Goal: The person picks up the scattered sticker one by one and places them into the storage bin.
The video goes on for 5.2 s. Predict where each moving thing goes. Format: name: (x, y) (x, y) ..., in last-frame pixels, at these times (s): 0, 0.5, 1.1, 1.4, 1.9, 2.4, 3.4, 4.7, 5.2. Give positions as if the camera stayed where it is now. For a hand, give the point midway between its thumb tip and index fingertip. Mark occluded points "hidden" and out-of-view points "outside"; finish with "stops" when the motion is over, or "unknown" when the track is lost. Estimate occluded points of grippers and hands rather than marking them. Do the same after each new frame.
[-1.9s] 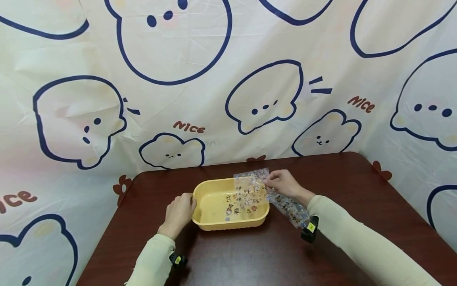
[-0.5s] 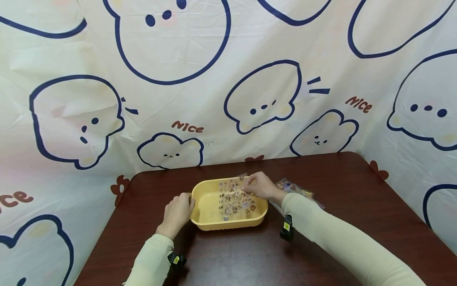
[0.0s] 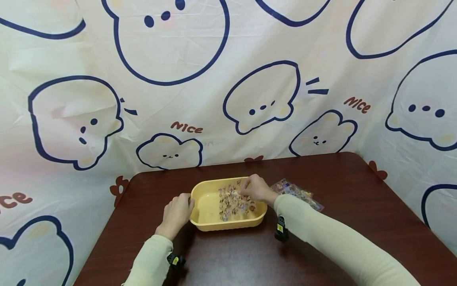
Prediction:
clear sticker sheet: (233, 199) (232, 205) (226, 207) stops
right hand: (235, 194) (232, 198) (229, 200) (232, 199) (233, 203) (229, 200) (237, 193) (259, 182) (270, 184)

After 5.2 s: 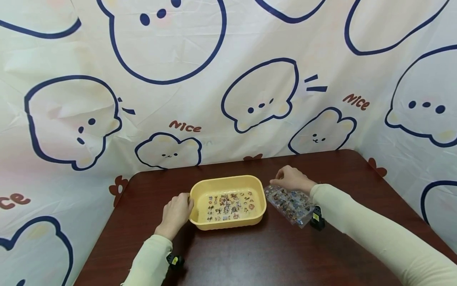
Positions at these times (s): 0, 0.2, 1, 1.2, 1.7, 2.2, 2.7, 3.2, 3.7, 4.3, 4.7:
right hand: (269, 183) (272, 184) (286, 191) (288, 194) (290, 195) (290, 196) (292, 195) (290, 196) (294, 196) (296, 192) (295, 190)

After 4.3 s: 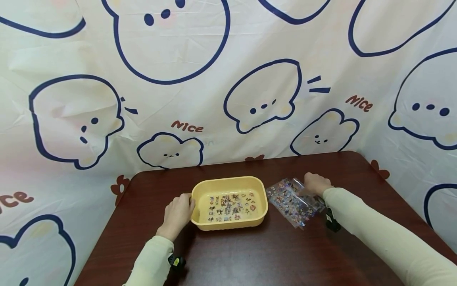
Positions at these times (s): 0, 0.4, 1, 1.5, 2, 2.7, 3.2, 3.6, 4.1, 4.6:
clear sticker sheet: (299, 201) (300, 200) (301, 200) (300, 198) (301, 196) (302, 193) (302, 189) (300, 186) (297, 183) (294, 182)
right hand: (298, 193) (296, 191) (300, 190) (304, 185) (302, 186) (307, 184) (308, 181) (306, 179) (303, 176) (301, 175)

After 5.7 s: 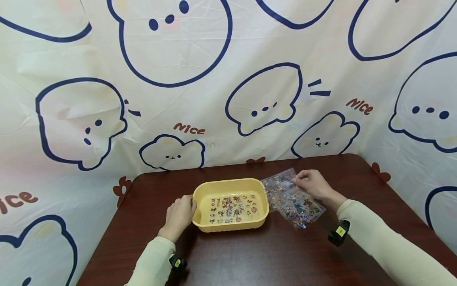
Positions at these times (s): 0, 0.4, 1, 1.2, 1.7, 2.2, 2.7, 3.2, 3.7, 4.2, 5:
clear sticker sheet: (283, 189) (279, 190) (270, 192) (269, 192) (261, 192) (254, 194) (248, 197) (244, 200) (242, 202) (241, 204) (235, 208)
right hand: (290, 182) (284, 183) (276, 184) (274, 184) (268, 184) (262, 186) (254, 188) (248, 192) stops

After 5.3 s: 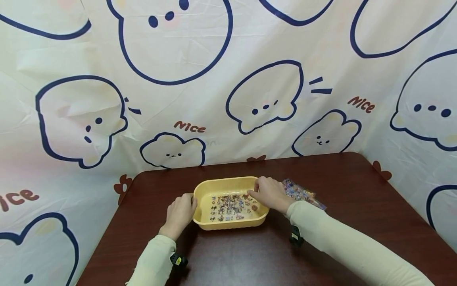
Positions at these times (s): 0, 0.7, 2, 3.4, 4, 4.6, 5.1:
right hand: (248, 194) (248, 194) (256, 191) (276, 191) (282, 193) (287, 193) (290, 197)

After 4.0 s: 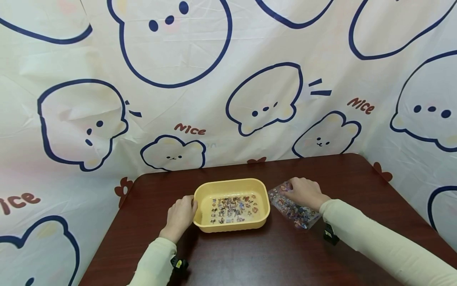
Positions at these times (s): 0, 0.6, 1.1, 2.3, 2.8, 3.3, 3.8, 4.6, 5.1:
right hand: (282, 194) (287, 195) (291, 198) (295, 198) (295, 196) (296, 197) (301, 195) (305, 195) (307, 194)

